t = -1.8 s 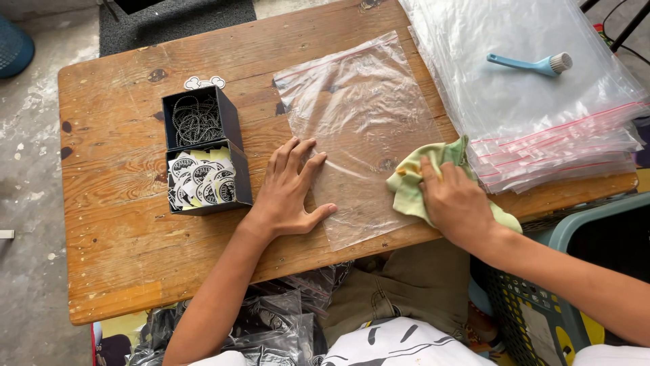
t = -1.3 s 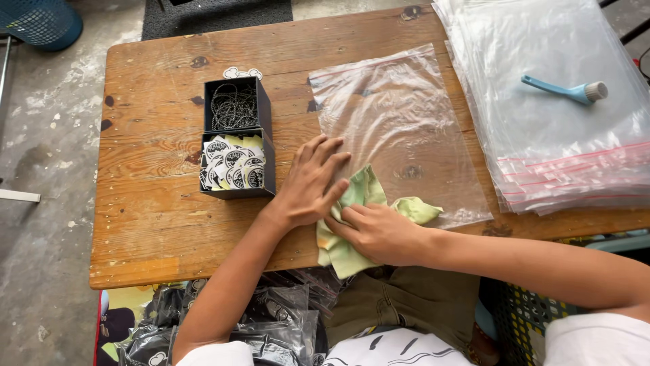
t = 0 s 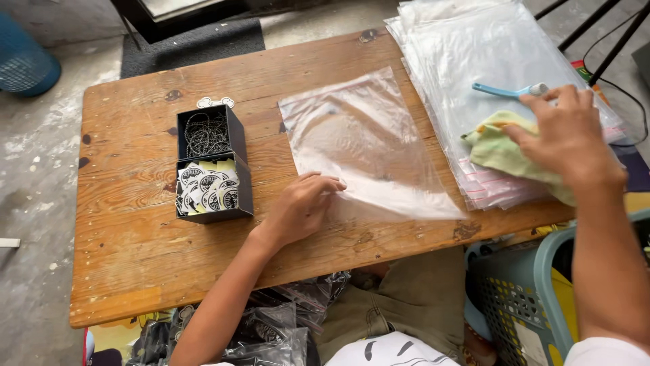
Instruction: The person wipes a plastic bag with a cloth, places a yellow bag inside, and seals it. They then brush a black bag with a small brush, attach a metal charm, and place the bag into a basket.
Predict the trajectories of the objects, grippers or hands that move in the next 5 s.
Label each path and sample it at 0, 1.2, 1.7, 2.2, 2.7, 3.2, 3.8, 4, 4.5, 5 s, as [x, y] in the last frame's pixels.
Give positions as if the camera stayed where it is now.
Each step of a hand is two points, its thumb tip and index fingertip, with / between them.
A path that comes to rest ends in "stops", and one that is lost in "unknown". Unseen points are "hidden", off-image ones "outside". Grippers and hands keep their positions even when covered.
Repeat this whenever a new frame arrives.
green and yellow cloth: [508, 149] [524, 152] stops
yellow bag with skull tag: hidden hidden hidden hidden [604, 344] [542, 328] [567, 326] [635, 319] outside [417, 199]
left hand: [333, 197]/[338, 194] [355, 236]/[352, 220] [352, 229]/[344, 207] [341, 229]/[327, 206] [526, 267]/[522, 247] [522, 283]/[515, 271] [540, 282]/[535, 256] [610, 272]/[598, 250] outside/[631, 174] [375, 160]/[366, 150]
right hand: [502, 128]/[524, 94] [411, 160]/[420, 134] [398, 190]/[396, 189] [427, 201]/[429, 171] [611, 278]/[612, 265] [566, 357]/[580, 362] [614, 340]/[604, 335] outside outside [447, 179]/[442, 161]

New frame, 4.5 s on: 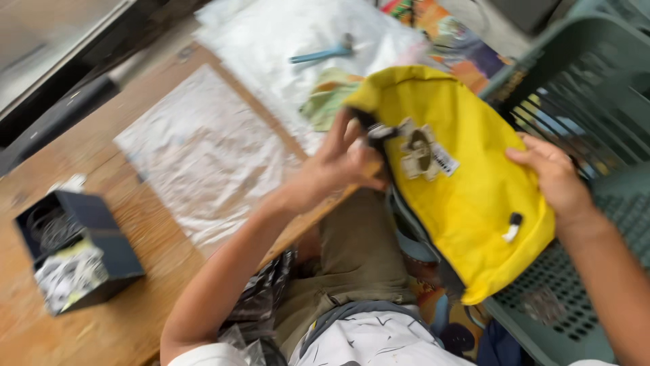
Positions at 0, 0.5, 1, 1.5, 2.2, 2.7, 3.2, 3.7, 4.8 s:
clear plastic zip bag: [206, 158] [206, 158] [206, 158] [201, 160] [195, 157] [177, 164] [181, 158] [190, 161] [193, 166]
yellow bag with skull tag: [462, 178] [259, 195] [212, 201] [278, 184] [301, 226] [286, 211] [229, 205] [228, 200] [195, 158]
left hand: [366, 155]/[374, 105] [210, 178]/[208, 170] [202, 173]/[200, 170] [241, 239]/[226, 229] [213, 216]/[212, 225] [221, 205]/[216, 208] [241, 234]/[214, 219] [245, 252]/[216, 234] [207, 252]/[195, 249]
right hand: [510, 153]/[505, 139] [272, 168]/[267, 151] [214, 245]/[220, 184] [286, 181]/[289, 169] [320, 228]/[301, 213] [291, 202]/[286, 190] [230, 199]/[265, 180] [299, 239]/[267, 191] [288, 175]/[284, 171]

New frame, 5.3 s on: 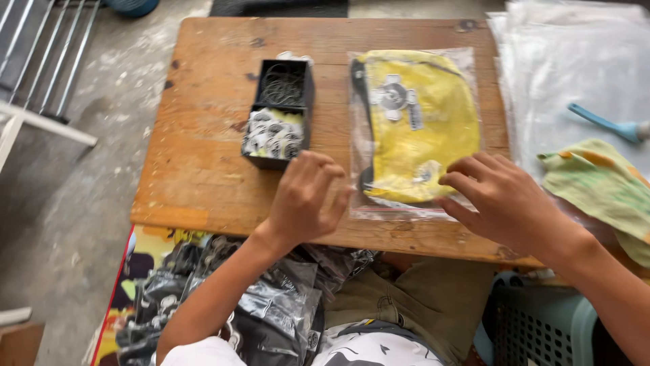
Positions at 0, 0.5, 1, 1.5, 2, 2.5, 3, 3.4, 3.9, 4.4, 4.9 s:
clear plastic zip bag: [416, 132] [416, 132] [416, 132] [416, 132] [416, 132] [422, 129] [424, 123] [424, 127] [429, 123] stops
small black-and-white logo sticker: hidden hidden hidden [264, 119] [347, 98] [387, 120] [423, 140] stops
left hand: [352, 188]/[342, 180] [280, 171]/[243, 135] [284, 168]/[245, 130] [302, 159]/[256, 125] [389, 189]/[382, 152] [415, 192]/[425, 185] [420, 198]/[423, 189] [408, 216]/[429, 185] [403, 210]/[418, 188] stops
right hand: [437, 202]/[443, 184] [289, 145]/[287, 134] [279, 148]/[279, 143] [274, 118]/[272, 115] [347, 89]/[346, 81] [500, 213]/[497, 203] [399, 215]/[425, 192] [502, 219]/[503, 211] [507, 207]/[504, 206] [501, 206]/[499, 209] [498, 206]/[496, 209]

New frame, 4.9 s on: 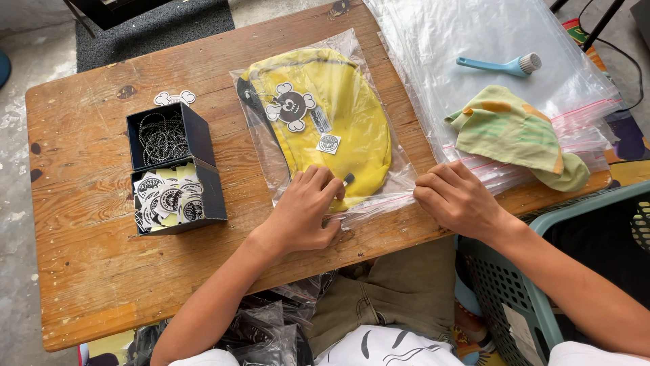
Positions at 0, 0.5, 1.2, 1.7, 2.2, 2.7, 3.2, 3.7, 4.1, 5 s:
right hand: [416, 190]/[415, 194] [410, 192]/[411, 197] [400, 190]/[408, 199] [398, 192]/[403, 200] [389, 200]/[395, 203] [385, 201]/[385, 206] [377, 203]/[378, 206] [369, 209]/[371, 209] [367, 209]/[368, 209] [363, 209]/[367, 209]

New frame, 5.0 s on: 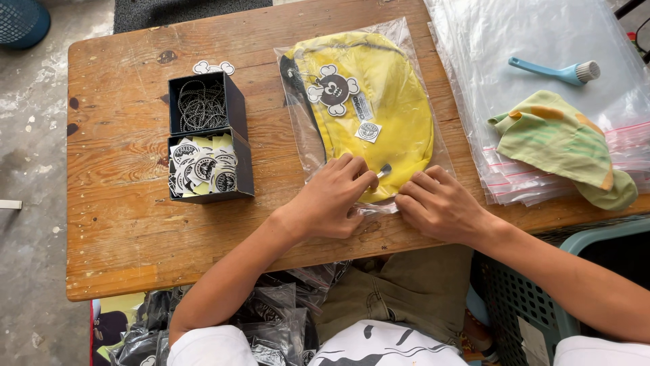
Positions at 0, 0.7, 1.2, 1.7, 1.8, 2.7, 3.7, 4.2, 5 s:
left hand: [357, 216]/[370, 188] [355, 215]/[370, 187] [357, 214]/[371, 187] [356, 215]/[370, 188] [357, 213]/[369, 187] [357, 215]/[369, 187] [360, 217]/[372, 189] [361, 215]/[372, 189] [328, 218]/[349, 184]
right hand: [397, 201]/[402, 201] [401, 198]/[404, 201] [396, 200]/[403, 199] [401, 196]/[402, 195] [401, 196]/[403, 196] [395, 200]/[400, 201] [387, 206]/[391, 202] [381, 209]/[392, 204] [376, 210]/[382, 207]

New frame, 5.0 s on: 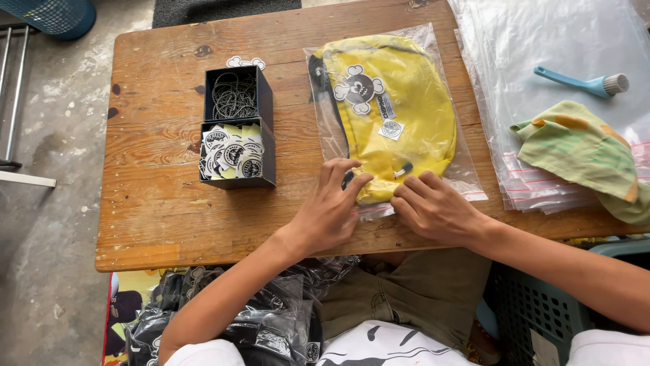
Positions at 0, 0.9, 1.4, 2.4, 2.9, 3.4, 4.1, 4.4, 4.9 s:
left hand: [346, 211]/[370, 178] [364, 207]/[370, 184] [351, 214]/[365, 187] [348, 216]/[360, 186] [346, 215]/[360, 186] [347, 215]/[362, 184] [346, 222]/[363, 184] [343, 223]/[362, 183] [341, 224]/[360, 183]
right hand: [395, 205]/[401, 204] [388, 208]/[395, 207] [380, 212]/[387, 208] [386, 206]/[392, 208] [378, 209]/[385, 209] [371, 209]/[382, 210] [366, 213]/[378, 211] [357, 213]/[371, 210] [355, 213]/[368, 211]

